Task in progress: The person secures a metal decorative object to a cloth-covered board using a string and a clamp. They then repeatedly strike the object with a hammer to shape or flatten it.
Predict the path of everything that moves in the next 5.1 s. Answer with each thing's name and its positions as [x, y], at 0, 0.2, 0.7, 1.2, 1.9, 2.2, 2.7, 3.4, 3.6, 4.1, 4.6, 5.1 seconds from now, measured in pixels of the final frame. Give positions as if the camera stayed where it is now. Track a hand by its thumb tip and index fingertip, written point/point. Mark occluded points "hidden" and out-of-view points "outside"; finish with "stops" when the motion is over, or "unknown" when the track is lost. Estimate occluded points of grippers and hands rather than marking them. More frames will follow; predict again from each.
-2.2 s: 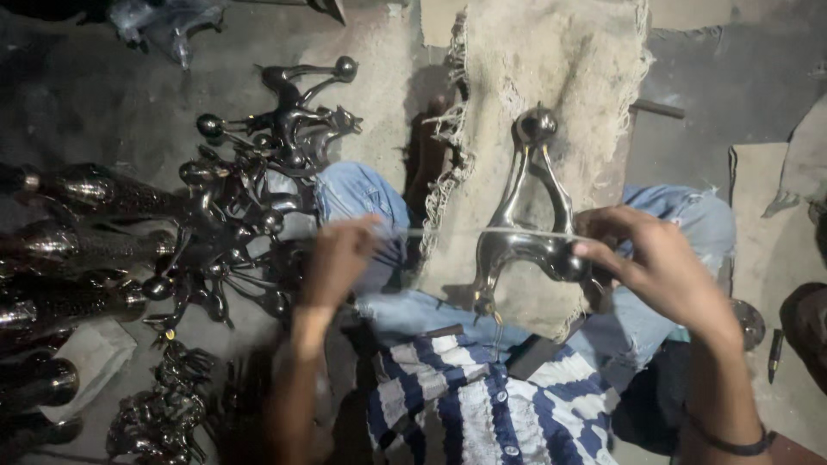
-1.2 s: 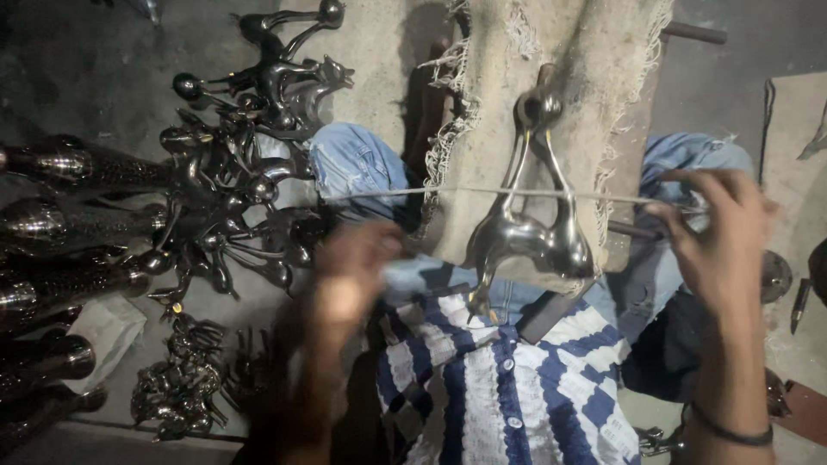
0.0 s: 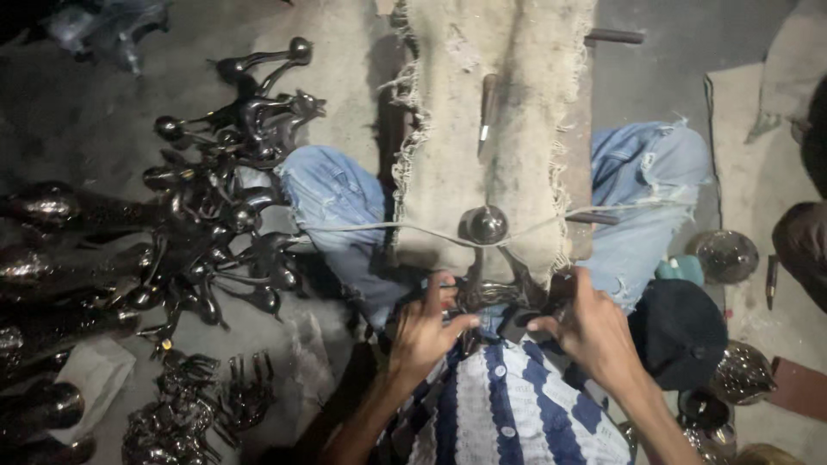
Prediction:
dark metal deer figurine on a ball: [494, 282] [498, 270] [488, 141] [490, 149] [490, 149] [490, 149] [490, 149] [490, 149] [490, 149] [473, 162] [482, 165] [440, 129]
grey string: [488, 244] [488, 244] [486, 104] [477, 128] [479, 146] [501, 165] [497, 160] [486, 160] [484, 153] [454, 156] [471, 121] [444, 114]
left hand: [474, 316]/[446, 273] [469, 314]/[442, 275] [429, 151]/[407, 108] [313, 150]/[306, 140] [276, 157]/[266, 155] [292, 188]/[275, 172] [303, 190]/[304, 174] [341, 197]/[340, 181] [401, 179]/[396, 160] [470, 248]/[449, 221] [506, 269]/[521, 232] [475, 254]/[460, 221]
right hand: [534, 318]/[570, 274] [535, 327]/[576, 292] [546, 181]/[574, 113] [636, 122]/[651, 117] [678, 109]/[689, 87] [732, 136]/[726, 128] [703, 140]/[702, 129] [669, 251]/[678, 217] [655, 231]/[657, 212] [473, 107]/[491, 80] [486, 88]/[485, 88] [479, 128]/[472, 97]

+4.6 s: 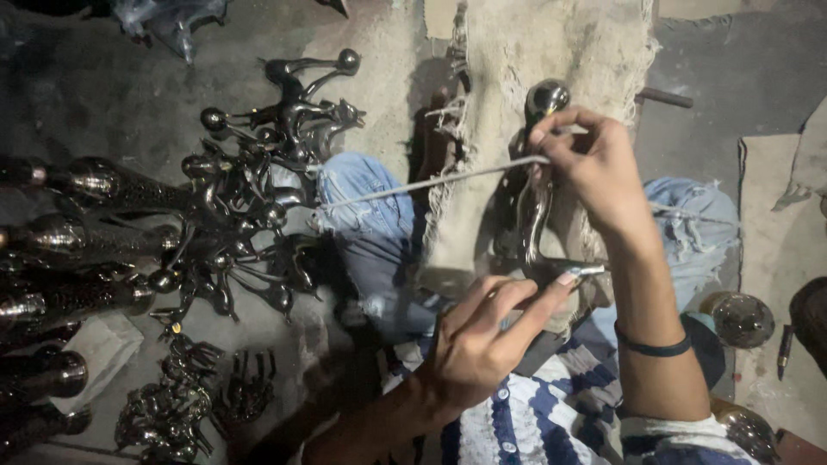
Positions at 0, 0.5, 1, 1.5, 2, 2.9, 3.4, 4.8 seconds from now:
dark metal deer figurine on a ball: [535, 213] [502, 179] [511, 206] [508, 200] [518, 201] [533, 198] [531, 206] [518, 196]
grey string: [517, 163] [491, 151] [487, 172] [483, 229] [484, 240] [523, 242] [423, 241] [515, 246]
left hand: [545, 312]/[567, 281] [514, 293]/[506, 262] [520, 296]/[427, 180] [505, 282]/[485, 193] [508, 284]/[495, 205] [537, 285]/[538, 222] [542, 299]/[546, 233] [461, 265]/[446, 239]
right hand: [536, 135]/[534, 134] [526, 172]/[522, 142] [557, 178]/[561, 173] [587, 300]/[586, 294] [535, 236]/[545, 215] [589, 340]/[570, 310] [568, 238]/[580, 227] [650, 315]/[663, 320]

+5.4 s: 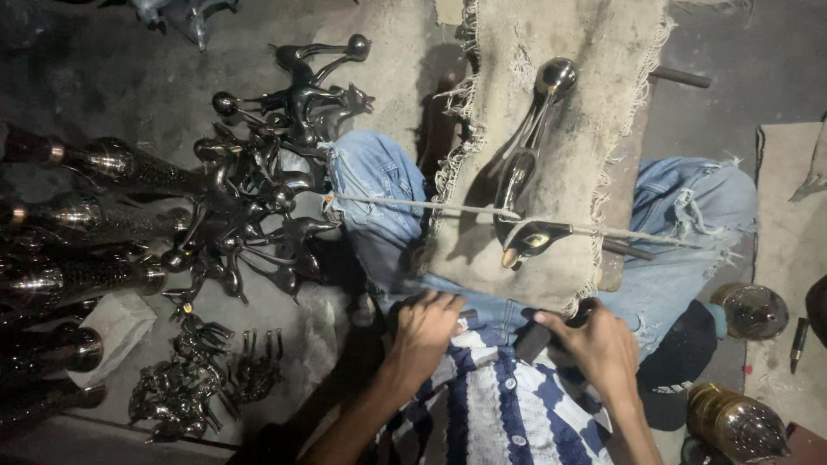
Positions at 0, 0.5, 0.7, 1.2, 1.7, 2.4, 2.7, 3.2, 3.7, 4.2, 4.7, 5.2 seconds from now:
small steel chisel: [463, 315] [440, 323] [426, 273] [532, 71] [538, 80] [546, 80] [550, 81] [560, 83] [570, 91] [576, 102] [576, 57] [514, 76]
flat wooden mallet block: [540, 336] [682, 374] [696, 337] [744, 204] [687, 35] outside outside [678, 13] [711, 14] [757, 39] [705, 217] [730, 179]
left hand: [460, 325]/[460, 304] [408, 316]/[425, 316] [455, 276]/[479, 290] [548, 115]/[557, 82] [549, 107]/[540, 106] [554, 105]/[547, 71] [555, 108]/[543, 62] [561, 119]/[555, 68] [568, 122]/[575, 75] [573, 134]/[581, 93] [592, 75]/[597, 58] [533, 110]/[535, 87]
right hand: [537, 316]/[579, 320] [687, 390]/[690, 377] [715, 350]/[694, 343] [765, 195]/[736, 194] [660, 133]/[681, 107] [680, 62]/outside [679, 77]/[653, 17] [716, 90]/[679, 7] [695, 110]/[711, 53] [714, 122]/[748, 55] [597, 298]/[612, 236] [630, 255]/[649, 223]

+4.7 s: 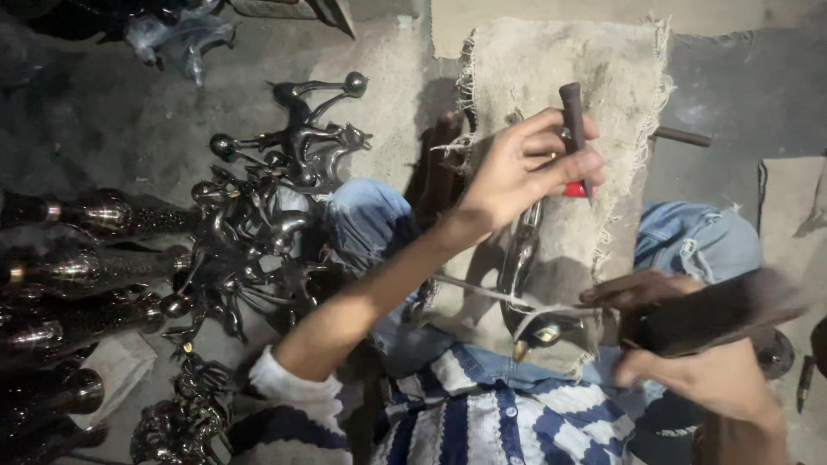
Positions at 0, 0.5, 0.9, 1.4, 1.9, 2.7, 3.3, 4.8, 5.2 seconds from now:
grey string: [519, 302] [514, 301] [500, 301] stops
small steel chisel: [576, 139] [514, 166] [512, 166] [531, 164] [531, 170] [512, 166] [506, 169] [594, 216] [606, 173]
flat wooden mallet block: [711, 314] [737, 285] [748, 231] [718, 125] [635, 72] [588, 96] [589, 85] [741, 217] [728, 241]
left hand: [593, 155]/[598, 131] [534, 195]/[535, 166] [523, 195]/[529, 172] [540, 178]/[543, 170] [540, 185]/[540, 180] [526, 183]/[525, 171] [518, 188]/[512, 177] [565, 231]/[612, 201] [590, 207]/[600, 191]
right hand: [601, 371]/[615, 305] [634, 335]/[653, 300] [666, 279]/[689, 254] [658, 189]/[705, 140] [640, 134]/[659, 69] [622, 135]/[593, 94] [639, 124]/[598, 74] [656, 249]/[722, 213] [659, 268]/[717, 255]

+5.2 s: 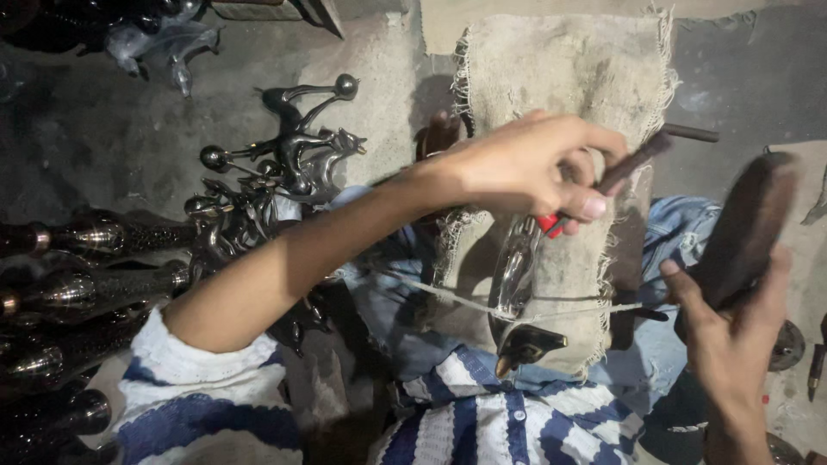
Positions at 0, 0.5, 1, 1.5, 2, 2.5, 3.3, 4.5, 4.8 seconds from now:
small steel chisel: [614, 177] [587, 198] [592, 201] [596, 211] [616, 248] [526, 175] [534, 180] [589, 201] [602, 215]
flat wooden mallet block: [739, 239] [705, 204] [674, 217] [712, 212] [729, 287] [710, 180] [674, 52] [749, 166] [690, 226]
left hand: [598, 213]/[607, 195] [578, 226]/[593, 189] [571, 232]/[590, 200] [582, 237]/[611, 188] [575, 250]/[637, 245] [542, 201]/[537, 185] [537, 207]/[536, 176] [568, 231]/[588, 180] [587, 245]/[615, 187]
right hand: [668, 268]/[728, 252] [654, 254]/[702, 200] [640, 267]/[676, 214] [663, 257]/[717, 213] [660, 290]/[726, 259] [663, 241]/[718, 192] [669, 121]/[645, 53] [678, 198]/[698, 177] [661, 275]/[687, 206]

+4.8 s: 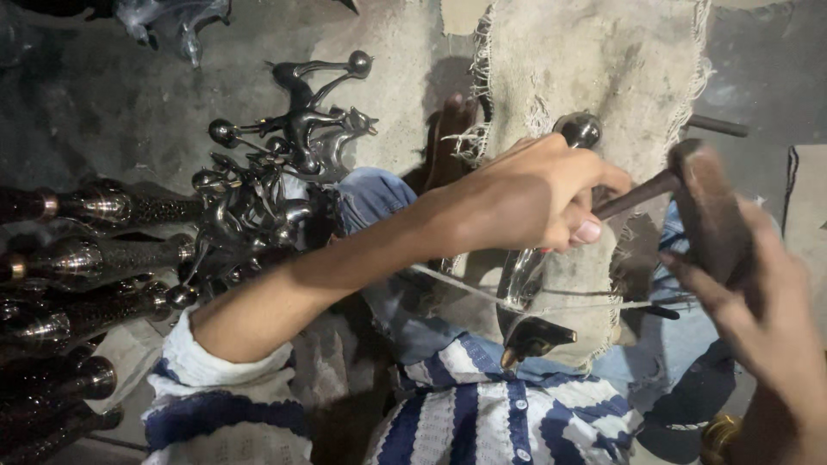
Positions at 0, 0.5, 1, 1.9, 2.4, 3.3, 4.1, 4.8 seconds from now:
small steel chisel: [623, 203] [625, 220] [634, 245] [554, 171] [539, 166] [515, 177] [507, 197] [537, 193]
flat wooden mallet block: [711, 220] [729, 255] [763, 293] [733, 89] [624, 87] [582, 21] [576, 29] [651, 137]
left hand: [605, 233]/[639, 174] [594, 245]/[641, 212] [598, 257]/[644, 227] [561, 189]/[566, 182] [546, 191]/[548, 182] [528, 202]/[524, 186] [506, 222]/[514, 223] [539, 220]/[534, 201]
right hand: [676, 269]/[710, 199] [679, 292]/[735, 240] [704, 299]/[820, 267] [671, 160]/[704, 121] [663, 138]/[616, 71] [621, 73]/[566, 15] [636, 116]/[586, 74] [660, 141]/[615, 80]

